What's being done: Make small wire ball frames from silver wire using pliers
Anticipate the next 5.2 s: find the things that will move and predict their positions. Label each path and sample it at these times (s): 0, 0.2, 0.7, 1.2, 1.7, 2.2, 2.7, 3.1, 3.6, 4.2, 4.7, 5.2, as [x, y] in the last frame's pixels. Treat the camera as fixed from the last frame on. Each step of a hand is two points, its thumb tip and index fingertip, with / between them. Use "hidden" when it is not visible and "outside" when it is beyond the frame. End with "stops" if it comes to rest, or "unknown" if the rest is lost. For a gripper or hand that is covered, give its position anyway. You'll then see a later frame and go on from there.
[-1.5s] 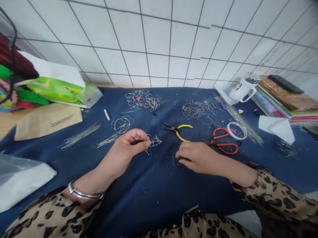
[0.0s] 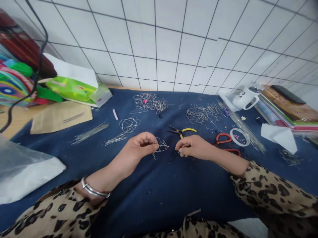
short bent silver wire piece: [179, 152] [178, 153] [173, 157] [170, 157] [167, 151] [161, 142] [159, 140] [160, 140] [160, 141] [162, 143] hidden hidden
right hand: [182, 150]/[177, 151] [182, 148]/[176, 147] [180, 153]/[176, 152] [175, 154]/[172, 154] [172, 151]/[167, 151] [169, 139]/[161, 142] [167, 138]/[159, 140] [165, 139]/[159, 140] [163, 138]/[158, 139] [162, 138]/[159, 139] [175, 137]/[174, 126] [186, 139]/[184, 133]

